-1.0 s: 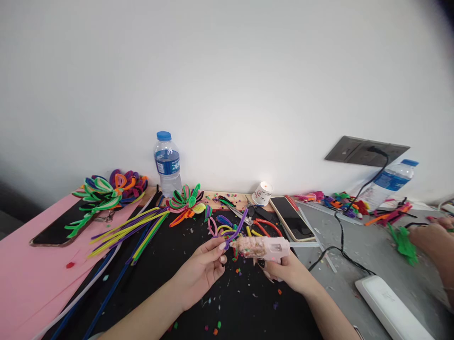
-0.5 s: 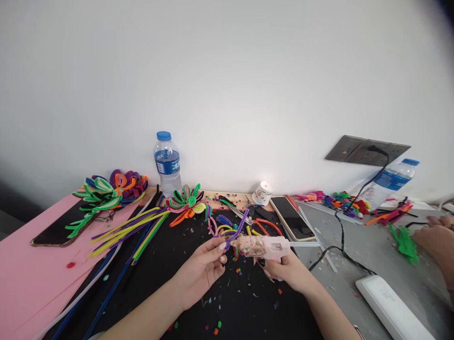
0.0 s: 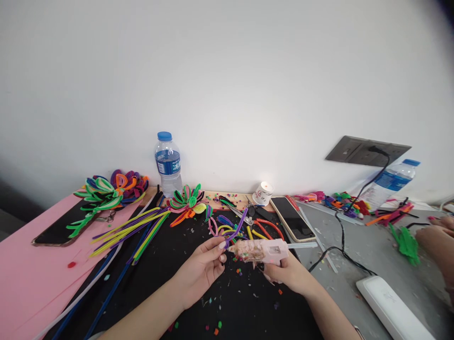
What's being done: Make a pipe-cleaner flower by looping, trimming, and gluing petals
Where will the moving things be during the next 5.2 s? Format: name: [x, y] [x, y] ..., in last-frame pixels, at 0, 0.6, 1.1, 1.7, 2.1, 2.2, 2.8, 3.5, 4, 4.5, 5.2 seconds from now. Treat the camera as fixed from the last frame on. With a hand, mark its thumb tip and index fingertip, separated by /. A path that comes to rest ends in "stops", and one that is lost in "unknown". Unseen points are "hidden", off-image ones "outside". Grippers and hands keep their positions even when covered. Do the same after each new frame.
pink hot glue gun: [265, 251] [266, 248] [266, 249] [270, 250] [320, 216] [324, 215] [338, 233] [344, 239] stops
short purple pipe cleaner: [238, 230] [239, 230] [238, 230] [237, 229] [234, 227] [235, 226] [240, 233] [243, 244] [238, 250] stops
right hand: [266, 271]/[260, 263] [264, 267]/[263, 261] [263, 268]/[261, 263] [267, 269]/[263, 264] [309, 227]/[303, 224] [314, 226]/[309, 227] [341, 242]/[342, 241] [249, 240]/[249, 241] [244, 253]/[244, 254] [242, 252]/[241, 251] [239, 253]/[241, 250]

